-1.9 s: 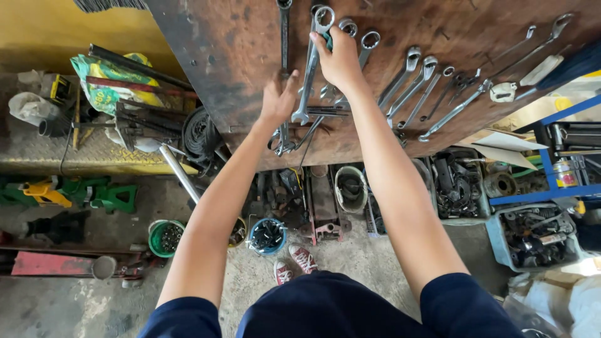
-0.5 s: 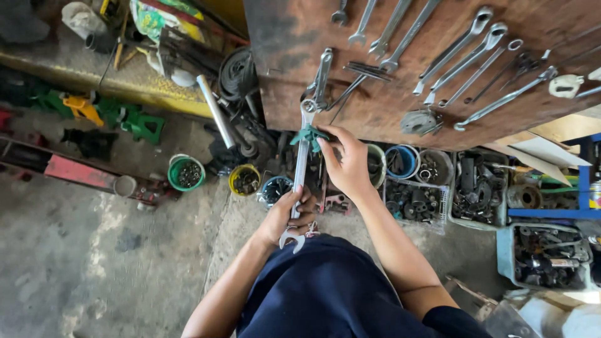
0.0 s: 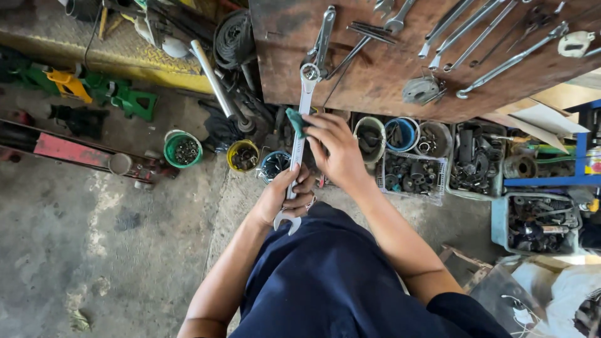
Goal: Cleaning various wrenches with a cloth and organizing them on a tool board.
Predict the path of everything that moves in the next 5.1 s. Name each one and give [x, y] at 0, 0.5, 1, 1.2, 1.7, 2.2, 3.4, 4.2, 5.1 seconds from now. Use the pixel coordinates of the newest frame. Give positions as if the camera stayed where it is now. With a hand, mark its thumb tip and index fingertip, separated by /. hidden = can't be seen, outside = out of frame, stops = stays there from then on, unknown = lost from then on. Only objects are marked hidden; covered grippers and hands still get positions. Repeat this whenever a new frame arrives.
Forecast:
large silver combination wrench: [299, 148] [283, 159] [289, 151] [284, 130] [278, 106] [265, 87] [259, 72] [270, 80] [267, 74]
small teal cloth: [296, 121] [280, 146] [284, 105] [272, 118] [266, 115] [252, 95] [251, 28] outside [262, 10]
left hand: [294, 161]/[298, 180] [280, 171]/[283, 190] [284, 163]/[286, 181] [282, 144]/[284, 163] [280, 124]/[282, 143] [266, 106]/[264, 122] [259, 93]/[254, 111] [273, 102]/[269, 117] [274, 116]/[260, 115]
right hand: [309, 138]/[308, 130] [293, 162]/[292, 153] [297, 122]/[286, 99] [297, 133]/[283, 114] [292, 123]/[273, 107] [279, 103]/[262, 83] [283, 55]/[265, 38] [291, 21]/[269, 13] [282, 36]/[262, 21]

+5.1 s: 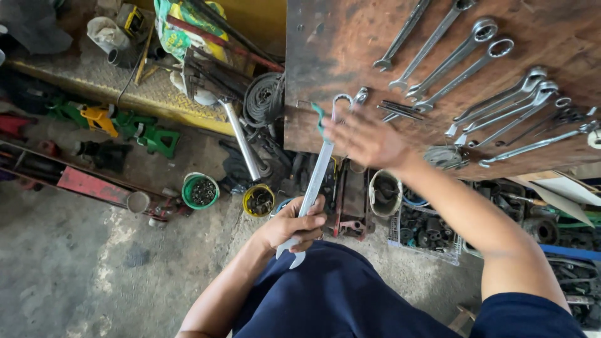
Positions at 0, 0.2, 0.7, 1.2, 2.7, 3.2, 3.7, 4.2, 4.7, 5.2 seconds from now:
large silver combination wrench: [318, 177] [320, 173] [335, 130] [326, 129] [317, 161] [314, 165] [342, 121] [342, 128] [335, 117] [325, 116]
small teal cloth: [320, 120] [298, 192] [301, 175] hidden [338, 109] [314, 152] [347, 113] [367, 74] [320, 154] [322, 167]
left hand: [322, 219]/[308, 216] [322, 216]/[316, 213] [337, 204]/[332, 200] [328, 208]/[318, 205] [288, 228]/[302, 230] [287, 223]/[296, 230] [326, 184]/[326, 194] [326, 192]/[326, 197] [318, 191]/[314, 196] [306, 188]/[317, 189]
right hand: [335, 142]/[320, 133] [324, 190]/[306, 186] [332, 172]/[313, 167] [333, 148]/[316, 139] [339, 105]/[339, 93] [315, 144]/[303, 145] [349, 112]/[335, 108] [366, 73]/[348, 84] [318, 154]/[311, 146] [320, 156]/[324, 144]

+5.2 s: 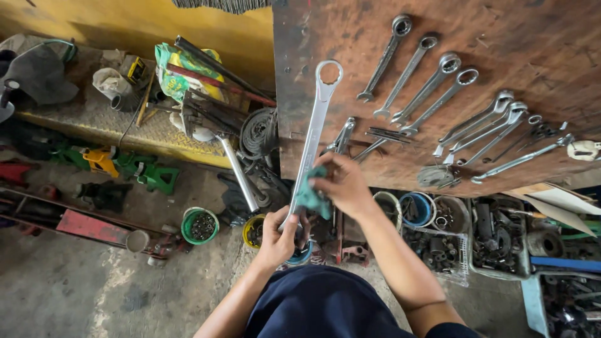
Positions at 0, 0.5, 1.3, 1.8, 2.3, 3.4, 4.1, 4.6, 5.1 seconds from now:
large silver combination wrench: [311, 146] [326, 163] [325, 169] [327, 171] [327, 171] [320, 154] [292, 165] [308, 202] [307, 187]
small teal cloth: [313, 192] [349, 125] [363, 121] [363, 122] [371, 113] [324, 144] [319, 199] [350, 184] [368, 150]
left hand: [298, 215]/[310, 214] [309, 222]/[310, 233] [303, 216]/[302, 215] [294, 218]/[296, 250] [294, 210]/[303, 237] [290, 232]/[301, 234] [218, 161]/[279, 158] [280, 222]/[294, 233] [269, 206]/[277, 237]
right hand: [310, 183]/[313, 170] [351, 104]/[349, 88] [384, 101]/[348, 114] [366, 99]/[348, 116] [373, 97]/[354, 108] [330, 129]/[316, 136] [319, 189]/[312, 186] [353, 186]/[338, 178] [363, 153]/[354, 151]

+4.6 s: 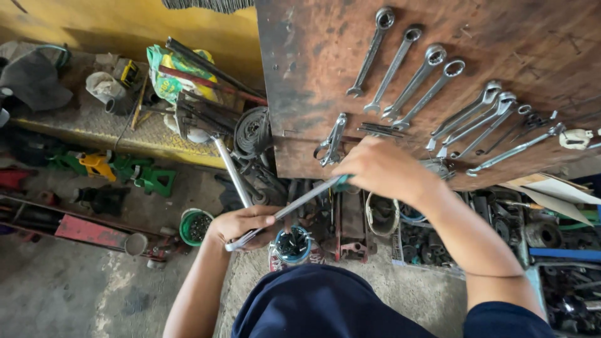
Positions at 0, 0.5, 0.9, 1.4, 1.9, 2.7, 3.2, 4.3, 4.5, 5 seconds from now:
large silver combination wrench: [302, 200] [300, 186] [318, 189] [331, 191] [325, 184] [316, 178] [324, 167] [364, 173] [400, 143] [414, 86]
small teal cloth: [343, 181] [359, 147] [359, 142] [358, 152] [338, 158] [318, 143] [321, 162] [359, 191] [387, 154] [407, 91]
left hand: [274, 221]/[289, 231] [264, 205]/[272, 235] [291, 217]/[301, 237] [322, 219]/[326, 229] [316, 214]/[316, 211] [314, 207]/[304, 212] [321, 201]/[313, 206] [351, 132]/[354, 151] [381, 90]/[383, 96] [391, 68]/[383, 61]
right hand: [346, 184]/[331, 176] [354, 150]/[345, 148] [359, 130]/[345, 118] [359, 137]/[346, 109] [355, 136]/[333, 112] [322, 133]/[317, 135] [333, 158]/[322, 160] [357, 199]/[361, 194] [397, 154]/[380, 155] [419, 87]/[396, 100]

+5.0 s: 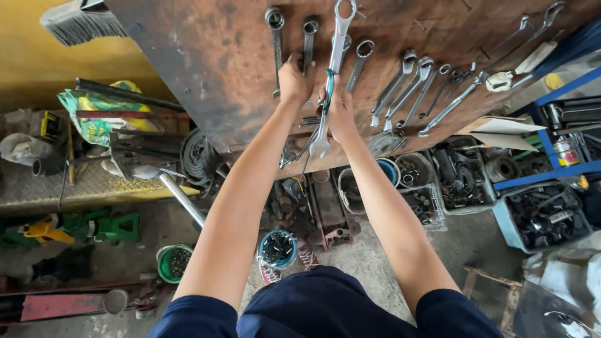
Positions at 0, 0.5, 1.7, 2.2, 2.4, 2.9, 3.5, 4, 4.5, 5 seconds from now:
large silver combination wrench: [332, 80] [333, 98] [312, 90] [304, 68] [304, 66] [289, 64] stops
small teal cloth: [330, 84] [327, 107] [315, 95] [302, 83] [305, 89] [277, 156] [250, 119] [234, 116] [216, 119] [216, 130]
slimmer silver combination wrench: [306, 62] [313, 91] [275, 164] [271, 175] [267, 179] [257, 189] [247, 173] [236, 152] [226, 151] [221, 156]
left hand: [312, 63]/[303, 57] [310, 85]/[309, 83] [277, 158]/[280, 154] [271, 166]/[274, 161] [267, 170]/[270, 166] [258, 172]/[261, 171] [252, 189]/[251, 195] [249, 179]/[254, 185] [240, 178]/[246, 184] [236, 181]/[245, 184]
right hand: [338, 78]/[322, 96] [337, 104]/[324, 119] [322, 90]/[311, 103] [312, 68]/[303, 75] [310, 76]/[310, 77] [280, 144]/[281, 144] [251, 121]/[254, 107] [235, 126]/[235, 108] [238, 109]/[219, 106] [251, 101]/[221, 119]

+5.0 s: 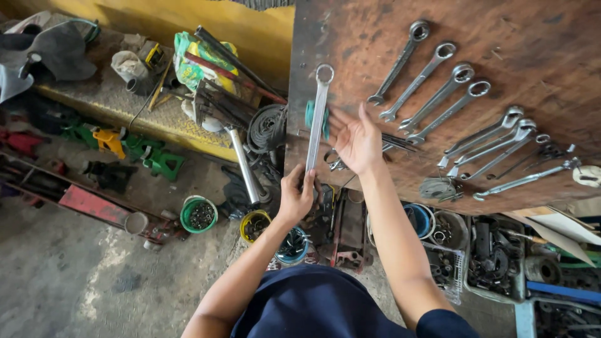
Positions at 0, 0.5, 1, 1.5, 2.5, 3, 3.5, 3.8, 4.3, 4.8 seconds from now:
small teal cloth: [316, 117] [327, 133] [310, 113] [301, 109] [314, 146] [328, 117] [334, 77] [294, 165] [297, 131] [301, 161]
slimmer silver combination wrench: [314, 141] [313, 126] [315, 129] [309, 128] [331, 137] [335, 134] [330, 133] [321, 124] [309, 122] [314, 117]
left hand: [313, 169]/[318, 175] [303, 161]/[312, 175] [296, 165]/[312, 178] [293, 168]/[308, 181] [307, 177]/[319, 192] [312, 174]/[323, 188] [302, 172]/[323, 183] [286, 169]/[311, 173] [276, 168]/[309, 171] [283, 169]/[310, 162]
right hand: [361, 105]/[324, 109] [329, 151]/[325, 133] [332, 135]/[314, 122] [323, 145]/[307, 123] [335, 159]/[316, 153] [352, 135]/[332, 133] [357, 96]/[337, 89] [330, 194]/[307, 188] [332, 159]/[310, 152] [336, 170]/[311, 169]

